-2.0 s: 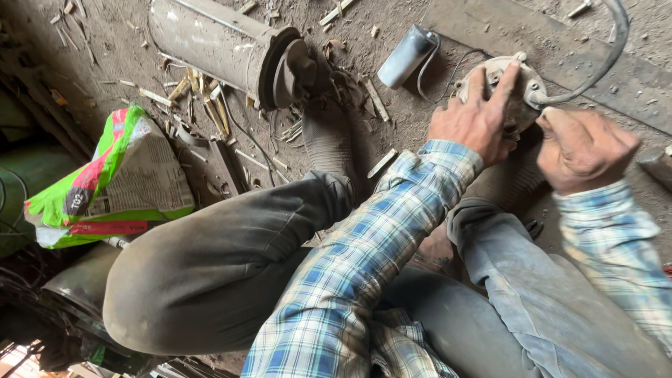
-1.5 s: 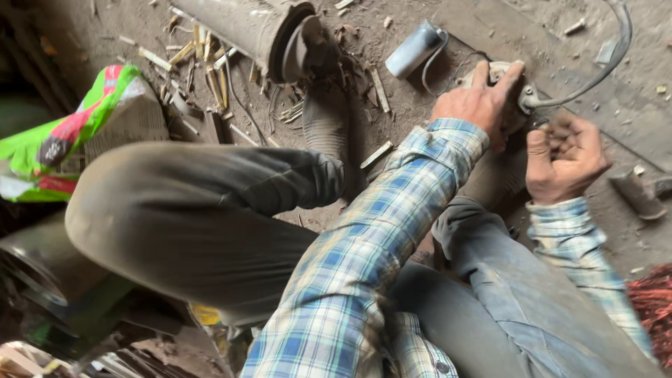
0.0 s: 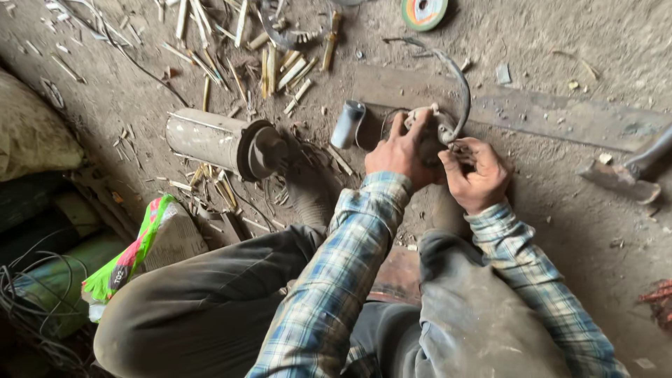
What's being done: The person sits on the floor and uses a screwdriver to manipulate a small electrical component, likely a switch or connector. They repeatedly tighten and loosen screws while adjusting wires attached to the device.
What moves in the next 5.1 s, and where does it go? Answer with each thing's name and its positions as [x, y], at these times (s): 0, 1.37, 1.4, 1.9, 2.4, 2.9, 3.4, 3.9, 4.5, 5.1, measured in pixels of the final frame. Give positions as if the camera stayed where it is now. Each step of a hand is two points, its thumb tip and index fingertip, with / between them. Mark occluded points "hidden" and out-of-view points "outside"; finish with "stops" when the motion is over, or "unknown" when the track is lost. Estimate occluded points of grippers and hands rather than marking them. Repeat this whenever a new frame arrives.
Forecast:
round metal motor housing with grey cable: [430, 132] [427, 131] [426, 131] [428, 129] [426, 128] [426, 128] [419, 134] stops
left hand: [442, 176]/[426, 104] [437, 182]/[424, 102] [437, 182]/[424, 102] [435, 179]/[423, 102] [437, 181]/[423, 102] [436, 176]/[421, 103] [433, 181]/[416, 98] stops
right hand: [445, 150]/[461, 143] [469, 147]/[456, 146] [471, 146]/[456, 146] [456, 129]/[463, 130] [457, 153]/[442, 152] [453, 155]/[459, 142] [453, 143]/[447, 136] [443, 120]/[445, 120] [452, 152]/[432, 146] [437, 146]/[448, 134]

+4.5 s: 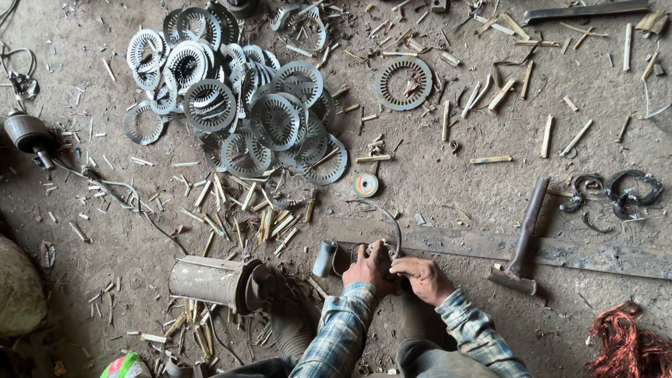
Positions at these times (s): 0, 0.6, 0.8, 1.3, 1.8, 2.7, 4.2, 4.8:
right hand: [409, 274]/[394, 270] [397, 271]/[403, 262] [406, 274]/[404, 265] [407, 257]/[406, 256] [404, 271]/[404, 266] [407, 265]/[406, 262] [403, 268]/[411, 263] [400, 264]/[413, 264]

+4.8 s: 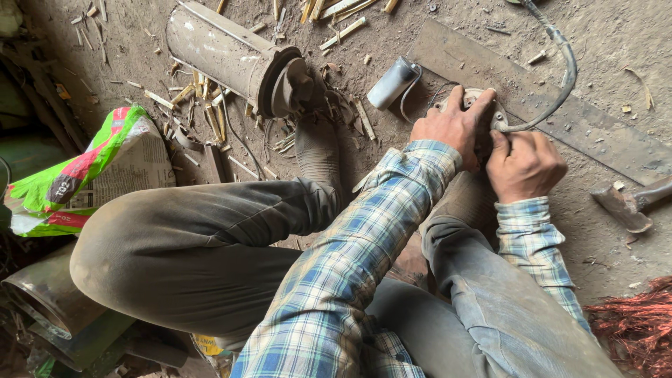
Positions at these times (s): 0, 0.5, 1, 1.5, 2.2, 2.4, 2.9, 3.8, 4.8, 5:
round metal motor housing with grey cable: [480, 116] [480, 115] [480, 115] [481, 115] [481, 118] [481, 119] [475, 125] [419, 156] [436, 144] [432, 143]
left hand: [470, 170]/[491, 85] [471, 171]/[492, 86] [471, 171]/[492, 86] [473, 170]/[493, 86] [474, 175]/[493, 87] [474, 176]/[493, 87] [472, 171]/[478, 81] [414, 155]/[410, 131] [432, 140]/[438, 106] [430, 140]/[436, 105]
right hand: [495, 132]/[510, 139] [499, 133]/[509, 140] [500, 137]/[509, 140] [495, 140]/[511, 142] [537, 138]/[538, 133] [566, 141]/[584, 125] [557, 270]/[567, 257] [543, 297]/[545, 303] [499, 135]/[516, 131] [501, 133]/[520, 130]

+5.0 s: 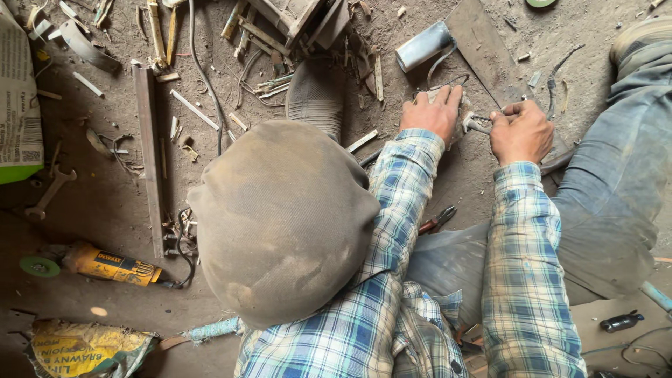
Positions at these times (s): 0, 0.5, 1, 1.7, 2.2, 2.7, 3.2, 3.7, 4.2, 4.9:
round metal motor housing with grey cable: [449, 113] [449, 113] [449, 114] [449, 114] [448, 114] [453, 117] [460, 99] [463, 118] [460, 101] [450, 106]
small thin screwdriver: [483, 119] [484, 120] [484, 119] [482, 118] [484, 119] [485, 122] hidden hidden hidden [461, 132]
left hand: [449, 110]/[460, 78] [450, 110]/[459, 76] [451, 109]/[459, 78] [452, 108]/[460, 77] [453, 108]/[459, 78] [467, 107]/[471, 79] [482, 91]/[471, 97] [466, 107]/[459, 106] [467, 122]/[482, 46] [460, 150]/[451, 67]
right hand: [492, 113]/[507, 114] [490, 114]/[502, 116] [491, 115]/[502, 122] [490, 113]/[500, 125] [490, 117]/[498, 128] [503, 116]/[507, 127] [490, 114]/[499, 129] [495, 103]/[479, 119] [471, 119]/[477, 118] [457, 134]/[463, 128]

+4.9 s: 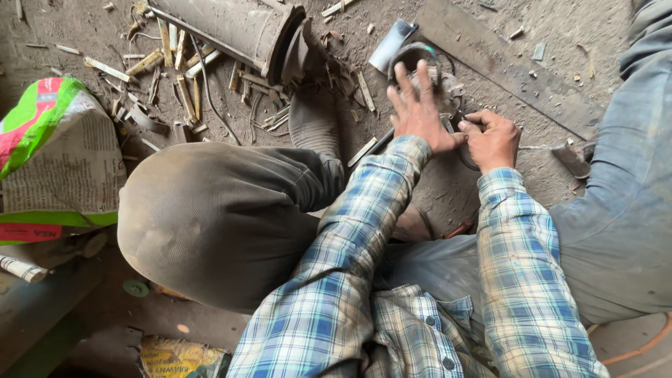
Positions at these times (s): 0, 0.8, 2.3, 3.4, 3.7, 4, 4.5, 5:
small thin screwdriver: [465, 121] [463, 128] [459, 127] [460, 124] [454, 119] [447, 114] [469, 117] [463, 127]
left hand: [464, 139]/[426, 59] [441, 143]/[428, 70] [444, 147]/[434, 68] [431, 144]/[438, 68] [430, 143]/[439, 68] [429, 143]/[441, 67] [432, 144]/[440, 68] [435, 143]/[441, 68]
right hand: [462, 123]/[467, 116] [465, 132]/[467, 129] [457, 134]/[466, 133] [467, 120]/[467, 126] [448, 119]/[453, 113] [449, 120]/[448, 107] [471, 125]/[473, 117] [470, 132]/[477, 129]

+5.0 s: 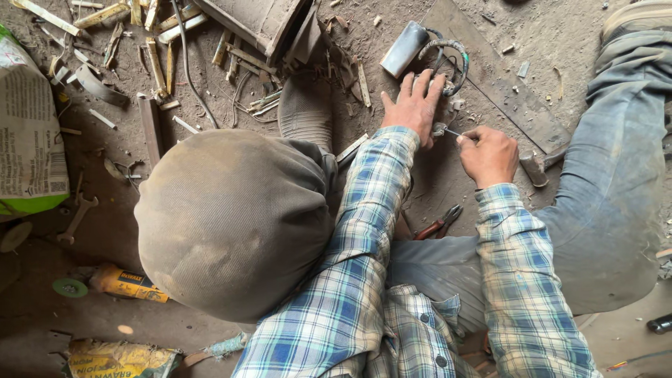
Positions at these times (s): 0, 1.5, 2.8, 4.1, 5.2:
right hand: [460, 138]/[465, 136] [459, 125]/[455, 139] [468, 128]/[468, 147] [465, 141]/[479, 139] [467, 141]/[463, 137]

